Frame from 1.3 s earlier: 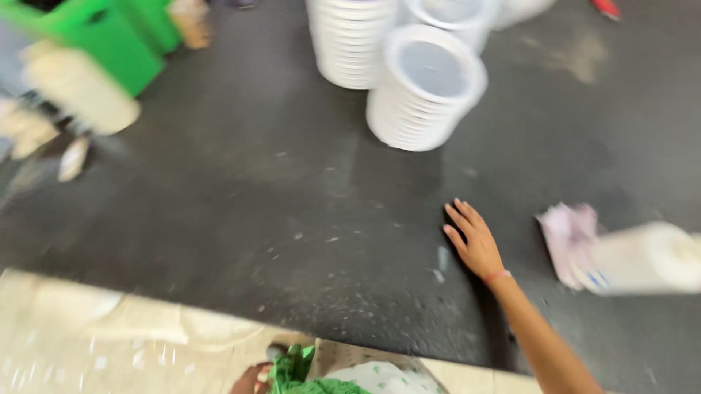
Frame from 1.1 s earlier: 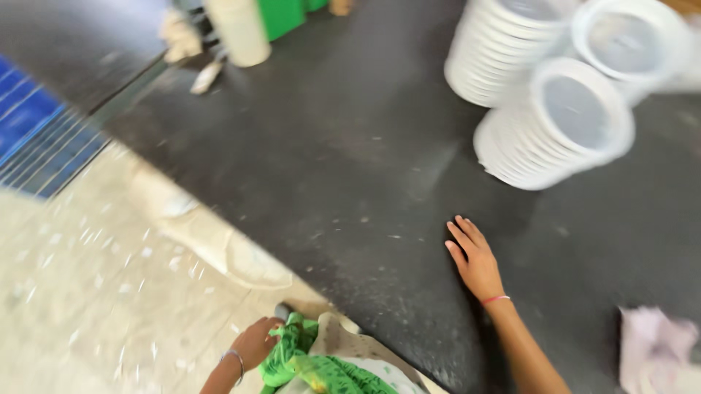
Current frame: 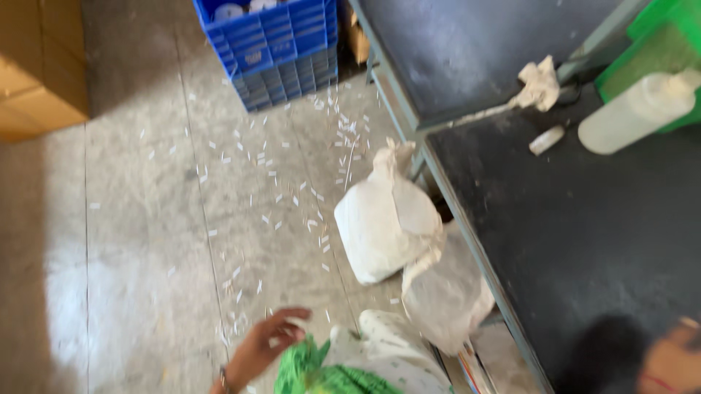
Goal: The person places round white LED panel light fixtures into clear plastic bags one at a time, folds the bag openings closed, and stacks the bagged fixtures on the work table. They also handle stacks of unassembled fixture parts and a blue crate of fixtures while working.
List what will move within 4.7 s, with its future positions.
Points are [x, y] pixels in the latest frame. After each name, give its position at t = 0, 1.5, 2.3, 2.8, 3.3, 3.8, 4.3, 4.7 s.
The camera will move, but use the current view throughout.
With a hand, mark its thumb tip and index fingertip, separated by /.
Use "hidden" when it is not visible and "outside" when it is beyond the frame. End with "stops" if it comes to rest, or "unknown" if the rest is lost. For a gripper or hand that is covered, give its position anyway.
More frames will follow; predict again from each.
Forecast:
packet of plastic bags with red-printed label: hidden outside outside outside outside outside outside [479, 7]
left hand: [299, 338]/[306, 318] outside outside outside outside outside outside outside

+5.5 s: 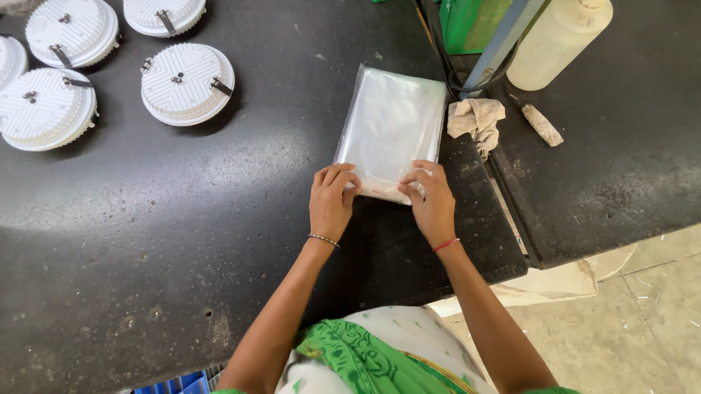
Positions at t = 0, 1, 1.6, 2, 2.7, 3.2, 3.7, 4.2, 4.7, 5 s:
packet of plastic bags with red-printed label: [392, 134] [391, 135] [393, 134] [394, 135] [394, 135] [390, 135] [385, 139] [384, 138] [383, 144] [383, 144]
small knife with pale wrapped handle: [538, 120] [532, 113] [515, 176] [444, 210] [442, 213] [379, 186] [372, 194] [377, 201] [401, 195] [395, 200]
left hand: [353, 189]/[354, 180] [358, 200]/[347, 184] [362, 191]/[354, 186] [357, 190]/[355, 186] [364, 193]/[363, 188] [361, 190]/[355, 190] [359, 192]/[356, 191] [355, 193]/[352, 193] [373, 203]/[365, 198] [368, 204]/[362, 203]
right hand: [403, 185]/[407, 181] [519, 116]/[540, 95] [511, 185]/[515, 173] [443, 222]/[451, 208] [441, 224]/[450, 210] [387, 196]/[385, 179] [382, 201]/[376, 187] [384, 207]/[379, 196] [411, 204]/[412, 187] [406, 209]/[403, 194]

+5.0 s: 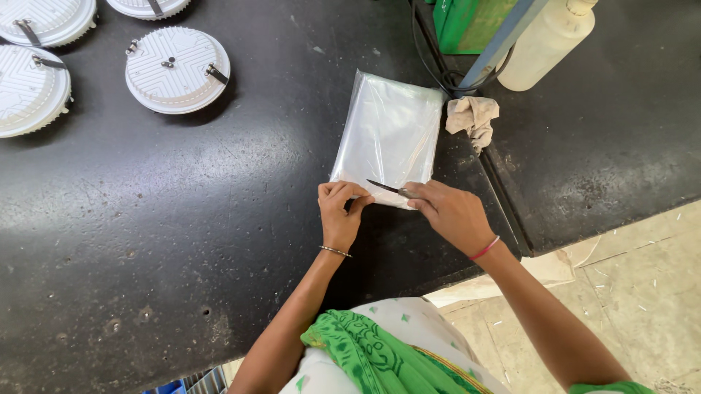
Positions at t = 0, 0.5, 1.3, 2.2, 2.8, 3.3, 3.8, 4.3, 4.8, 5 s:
packet of plastic bags with red-printed label: [389, 138] [388, 139] [387, 146] [388, 152] [392, 152] [394, 152] [389, 152] [388, 161] [384, 129] [384, 122]
small knife with pale wrapped handle: [403, 193] [402, 191] [444, 185] [538, 147] stops
left hand: [370, 197]/[365, 196] [378, 200]/[374, 196] [374, 222]/[387, 200] [365, 257]/[363, 235] [336, 220]/[330, 217] [375, 195]/[373, 191] [366, 180]/[366, 178] [376, 244]/[384, 238] [356, 217]/[362, 218] [351, 210]/[339, 196]
right hand: [411, 202]/[408, 187] [408, 199]/[403, 187] [445, 199]/[450, 183] [411, 217]/[409, 205] [415, 206]/[418, 201] [391, 244]/[381, 227] [410, 245]/[419, 211] [376, 235]/[378, 207] [365, 169]/[364, 126] [367, 151]/[357, 112]

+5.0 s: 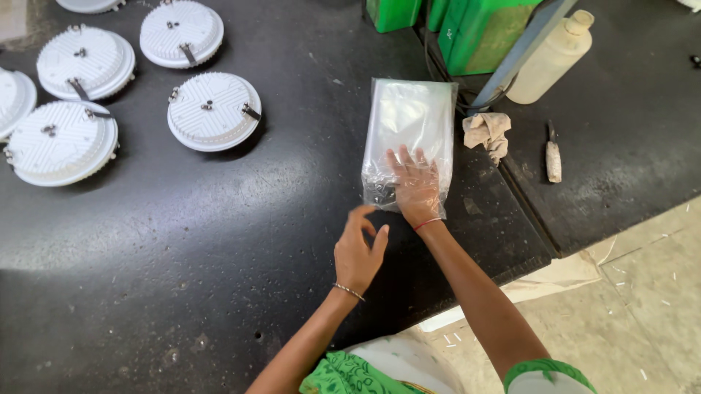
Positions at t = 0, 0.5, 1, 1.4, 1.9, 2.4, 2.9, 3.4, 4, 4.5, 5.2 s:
packet of plastic bags with red-printed label: [410, 143] [423, 119] [426, 114] [415, 116] [422, 115] [428, 121] [426, 121] [427, 118] [424, 121] [419, 116] [416, 123]
clear plastic bag: hidden hidden hidden hidden hidden hidden hidden hidden [466, 198] [569, 199] [251, 281]
left hand: [387, 229]/[374, 215] [391, 219]/[373, 199] [402, 220]/[389, 200] [415, 210]/[407, 192] [420, 200]/[412, 172] [408, 188]/[403, 158] [418, 176]/[410, 155] [414, 160]/[417, 149] [413, 162]/[422, 145] [417, 177]/[410, 153] [234, 238]/[216, 215]
right hand: [395, 171]/[384, 136] [402, 151]/[401, 128] [421, 147]/[409, 139] [406, 138]/[400, 128] [422, 158]/[411, 149] [428, 178]/[421, 174] [432, 156]/[427, 156] [426, 179]/[426, 179] [520, 217]/[516, 218] outside [384, 205]/[369, 208]

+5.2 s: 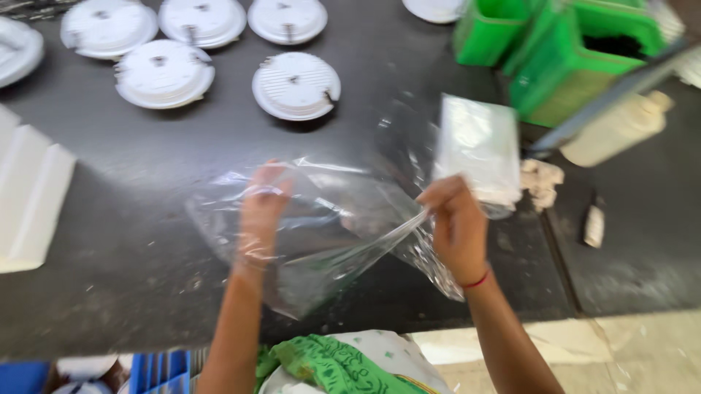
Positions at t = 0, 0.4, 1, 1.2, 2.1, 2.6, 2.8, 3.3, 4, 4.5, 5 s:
clear plastic bag: [301, 232] [281, 313] [284, 303] [284, 294] [441, 242] [380, 228] [323, 224] [202, 232] [218, 301] [216, 288] [229, 284]
clear plastic bag: [418, 219] [424, 240] [420, 248] [426, 241] [409, 247] [427, 225] [434, 216] stops
left hand: [287, 196]/[277, 172] [134, 232]/[143, 227] [297, 252]/[290, 247] [294, 232]/[293, 231] [443, 160]/[431, 163] [355, 157]/[342, 147] [261, 144]/[253, 140] [247, 209]/[246, 207] [253, 239]/[219, 218] [211, 212]/[210, 211] [222, 204]/[222, 224]
right hand: [439, 204]/[426, 201] [346, 239]/[345, 239] [350, 221]/[346, 219] [389, 202]/[374, 203] [401, 259]/[409, 226] [432, 229]/[431, 219] [453, 186]/[449, 185] [325, 226]/[318, 222] [273, 229]/[271, 226] [271, 231]/[271, 230] [274, 230]/[279, 240]

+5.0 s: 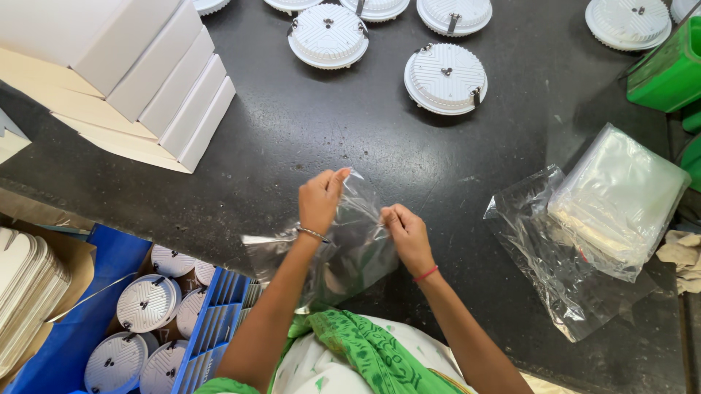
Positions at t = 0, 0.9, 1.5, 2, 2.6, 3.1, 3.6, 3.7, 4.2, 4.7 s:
clear plastic bag: [329, 246] [298, 232] [300, 240] [280, 206] [301, 198] [309, 200] [315, 214] [317, 210] [322, 205] [317, 202]
round white LED panel fixture: [446, 79] [446, 79] [446, 79] [446, 79] [450, 86] [469, 217] [395, 263] [396, 253] [393, 235] [391, 227]
left hand: [346, 172]/[337, 190] [361, 208]/[353, 212] [345, 212]/[357, 191] [314, 200]/[328, 173] [345, 196]/[360, 168] [366, 206]/[388, 183] [386, 236]/[401, 207] [387, 236]/[398, 208] [381, 223]/[379, 198] [335, 236]/[338, 235]
right hand: [384, 212]/[384, 222] [367, 223]/[374, 228] [365, 229]/[362, 206] [410, 144]/[416, 136] [475, 99]/[473, 103] [518, 230]/[515, 217] [434, 267]/[435, 252] [432, 261]/[434, 250] [427, 248]/[430, 239] [438, 226]/[421, 227]

